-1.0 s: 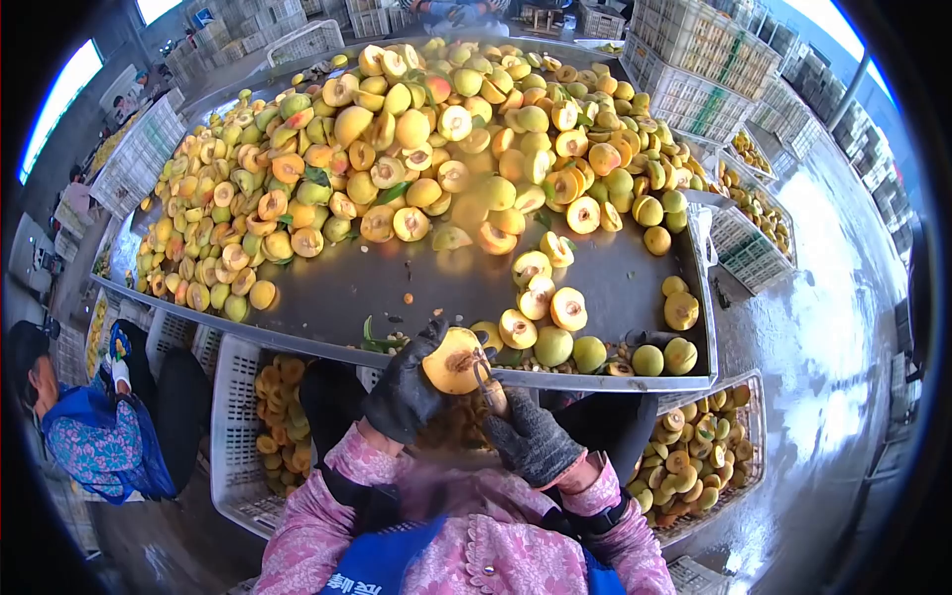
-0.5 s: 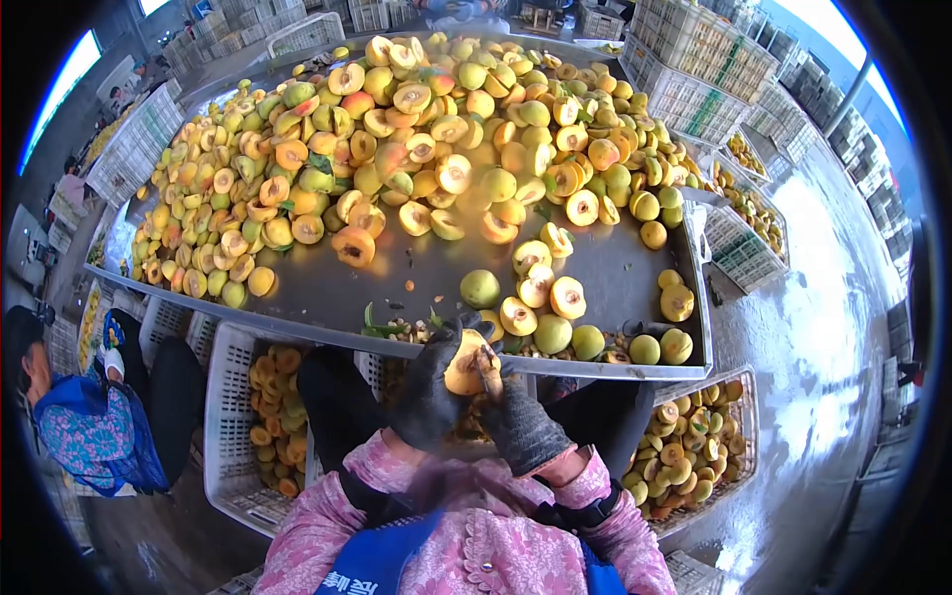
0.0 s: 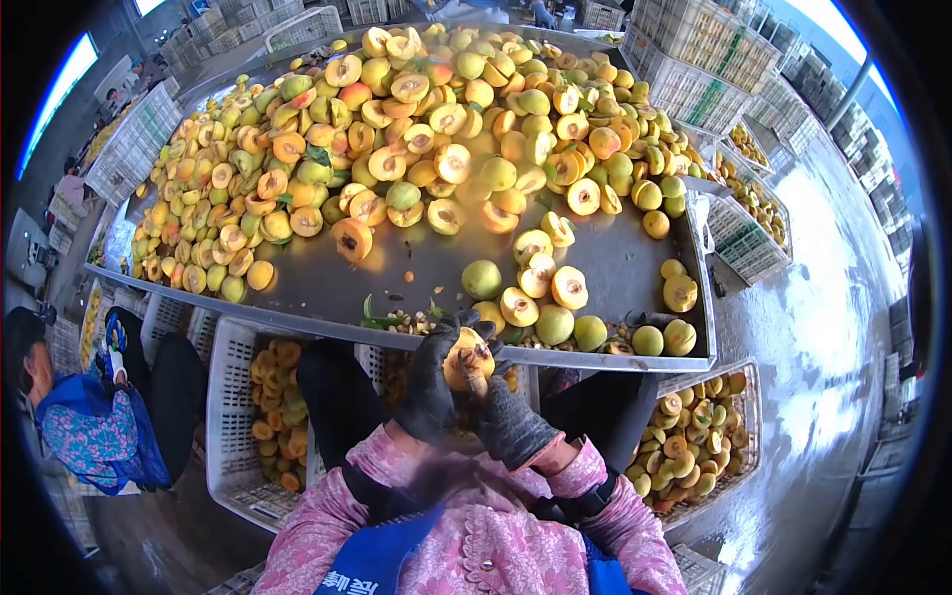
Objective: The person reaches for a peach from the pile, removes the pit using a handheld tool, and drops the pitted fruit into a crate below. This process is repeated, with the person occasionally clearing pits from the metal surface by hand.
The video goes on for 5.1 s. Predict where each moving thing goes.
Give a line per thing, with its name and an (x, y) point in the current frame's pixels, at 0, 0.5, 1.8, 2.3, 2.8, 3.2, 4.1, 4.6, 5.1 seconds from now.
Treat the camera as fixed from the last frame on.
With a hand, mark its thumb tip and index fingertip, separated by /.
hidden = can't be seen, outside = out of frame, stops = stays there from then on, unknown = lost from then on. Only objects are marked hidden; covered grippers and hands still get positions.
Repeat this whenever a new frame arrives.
orange peach half: (351, 238) (351, 238) (354, 236) (370, 290) (439, 358) (445, 369) (435, 375) (426, 377) (421, 377)
wooden-handled pitting tool: (476, 379) (475, 394) (482, 409) (475, 388) (476, 384) (472, 383) (444, 395) (438, 397) (431, 397)
left hand: (446, 331)/(477, 320) (466, 357)/(480, 336) (352, 242)/(352, 209) (366, 283)/(389, 273) (452, 369)/(457, 336) (454, 372)/(449, 341) (413, 356)/(436, 344) (413, 361)/(432, 346) (410, 364)/(423, 346)
right hand: (467, 404)/(455, 380) (468, 428)/(462, 407) (485, 434)/(482, 421) (475, 422)/(470, 410) (478, 428)/(467, 417) (468, 418)/(470, 405) (442, 434)/(434, 418) (427, 423)/(428, 411) (424, 421)/(425, 411)

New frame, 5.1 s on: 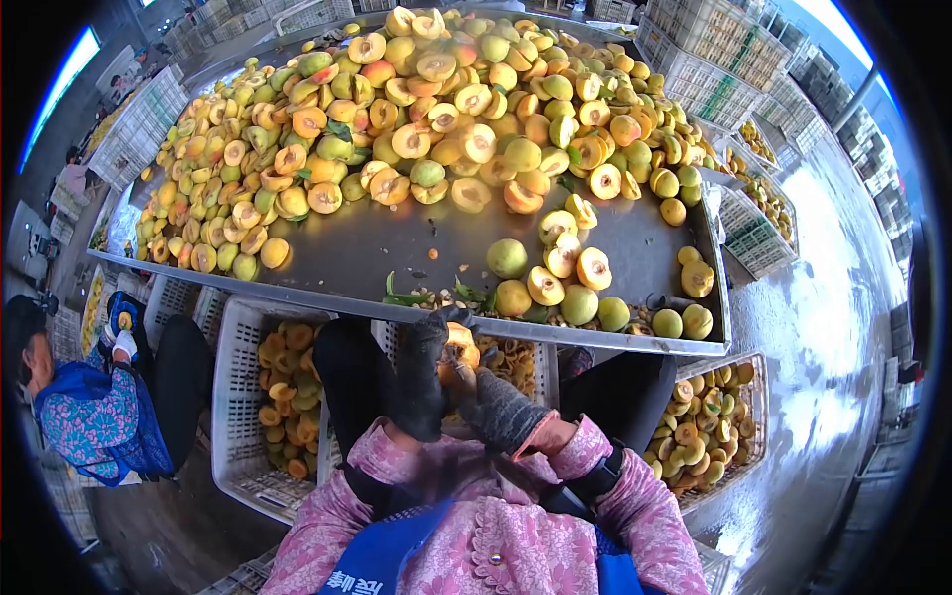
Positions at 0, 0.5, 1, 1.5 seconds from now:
right hand: (454, 399)/(454, 389) (459, 403)/(467, 391) (447, 418)/(443, 418) (448, 425)/(445, 422)

